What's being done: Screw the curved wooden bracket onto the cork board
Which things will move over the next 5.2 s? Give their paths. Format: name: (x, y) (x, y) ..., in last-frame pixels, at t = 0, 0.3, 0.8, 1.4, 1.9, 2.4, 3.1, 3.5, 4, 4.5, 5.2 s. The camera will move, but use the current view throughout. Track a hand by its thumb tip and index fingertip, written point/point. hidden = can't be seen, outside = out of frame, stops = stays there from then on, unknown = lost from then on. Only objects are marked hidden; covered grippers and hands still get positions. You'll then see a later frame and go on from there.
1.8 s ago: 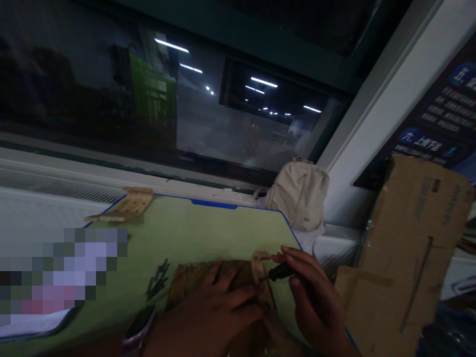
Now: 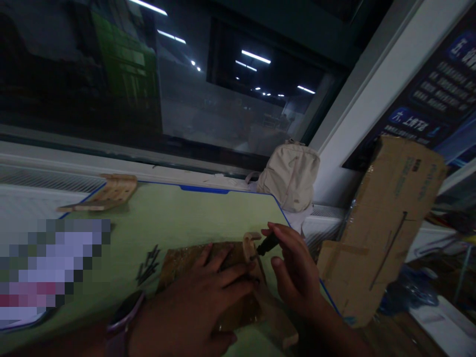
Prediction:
black-handled screwdriver: (267, 245) (274, 241) (275, 246) (278, 248) (269, 249) (271, 247) (270, 251) (269, 246) stops
left hand: (224, 339)/(259, 287) (225, 341)/(260, 286) (225, 337)/(259, 285) (223, 340)/(258, 287) (235, 346)/(259, 287) stops
right hand: (273, 256)/(272, 232) (275, 242)/(284, 227) (276, 246)/(282, 235) (278, 246)/(288, 231) (276, 254)/(275, 237) (279, 250)/(278, 236) (280, 252)/(283, 243) (282, 252)/(277, 239) (282, 250)/(280, 235) (284, 247)/(283, 232) (278, 249)/(283, 238)

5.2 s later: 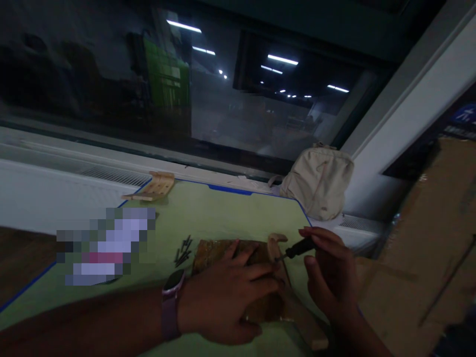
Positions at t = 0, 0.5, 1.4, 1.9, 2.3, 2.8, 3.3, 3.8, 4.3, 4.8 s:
left hand: (261, 343)/(284, 291) (253, 333)/(283, 290) (261, 342)/(285, 290) (264, 341)/(286, 289) (263, 345)/(284, 292) (270, 332)/(285, 293) (268, 328)/(285, 292) (268, 339)/(286, 291) (268, 341)/(286, 291) (271, 317)/(286, 292)
right hand: (307, 254)/(314, 243) (304, 257)/(312, 239) (307, 251)/(320, 243) (307, 255)/(313, 246) (308, 254)/(307, 239) (312, 255)/(305, 235) (316, 253)/(312, 241) (310, 253)/(312, 240) stops

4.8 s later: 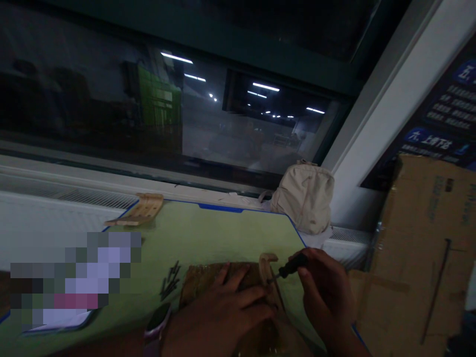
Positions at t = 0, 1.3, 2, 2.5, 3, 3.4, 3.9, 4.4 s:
left hand: (265, 350)/(280, 318) (261, 352)/(278, 317) outside/(277, 318) outside/(277, 318) outside/(277, 316) outside/(276, 316) outside/(276, 316) outside/(279, 318)
right hand: (300, 267)/(303, 257) (297, 273)/(303, 267) (296, 270)/(307, 267) (300, 268)/(302, 258) (296, 267)/(306, 260) (293, 272)/(306, 266) (289, 268)/(303, 259) (290, 270)/(302, 260)

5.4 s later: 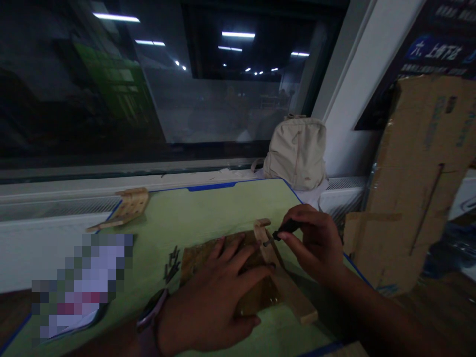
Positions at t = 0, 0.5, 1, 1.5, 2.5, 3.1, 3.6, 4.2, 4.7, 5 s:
left hand: (250, 325)/(275, 272) (249, 324)/(275, 272) (252, 328)/(276, 273) (258, 328)/(276, 272) (257, 330)/(276, 273) (255, 332)/(275, 271) (260, 331)/(275, 272) (264, 332)/(277, 271) (261, 331)/(276, 269) (258, 331)/(276, 271)
right hand: (280, 233)/(292, 219) (285, 232)/(291, 218) (285, 229)/(289, 216) (291, 223)/(289, 212) (293, 223)/(290, 213) (296, 222)/(291, 215) (295, 224)/(289, 214) (290, 223)/(284, 210) (295, 219)/(289, 211) (291, 220)/(297, 216)

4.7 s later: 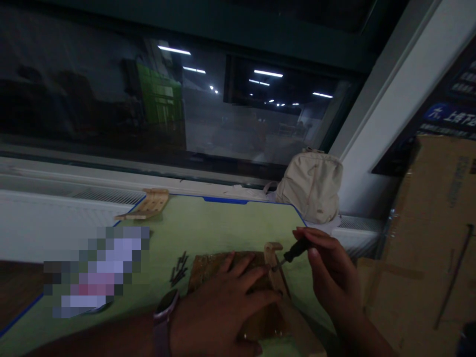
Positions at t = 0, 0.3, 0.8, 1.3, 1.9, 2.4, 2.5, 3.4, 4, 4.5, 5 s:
left hand: outside/(282, 298) outside/(282, 300) outside/(283, 300) (250, 352)/(282, 299) (249, 351)/(281, 300) (250, 352)/(281, 300) stops
right hand: (309, 249)/(304, 239) (305, 249)/(312, 246) (302, 257)/(305, 247) (296, 259)/(301, 245) (300, 259)/(301, 244) (299, 257)/(302, 242) (300, 257)/(308, 243) (305, 255)/(305, 244) (298, 258)/(307, 247) (298, 257)/(306, 247) (300, 255)/(309, 246)

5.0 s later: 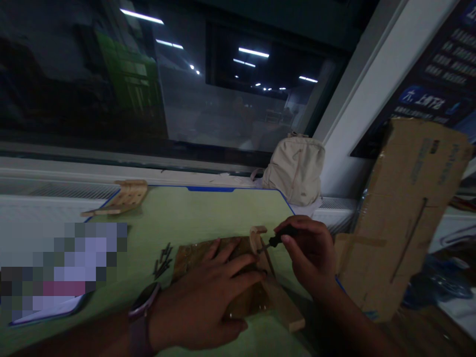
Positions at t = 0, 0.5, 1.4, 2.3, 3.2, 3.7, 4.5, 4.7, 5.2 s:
left hand: (239, 329)/(269, 279) (237, 330)/(267, 279) (238, 330)/(268, 279) (239, 336)/(268, 279) (239, 334)/(268, 280) (242, 336)/(268, 279) (246, 335)/(268, 281) (245, 336)/(268, 281) (240, 338)/(267, 281)
right hand: (283, 235)/(291, 227) (285, 233)/(283, 217) (288, 233)/(285, 222) (286, 237)/(289, 227) (280, 241)/(289, 231) (288, 230)/(291, 223) (294, 234)/(281, 219) (293, 231)/(283, 213) (293, 232)/(287, 221)

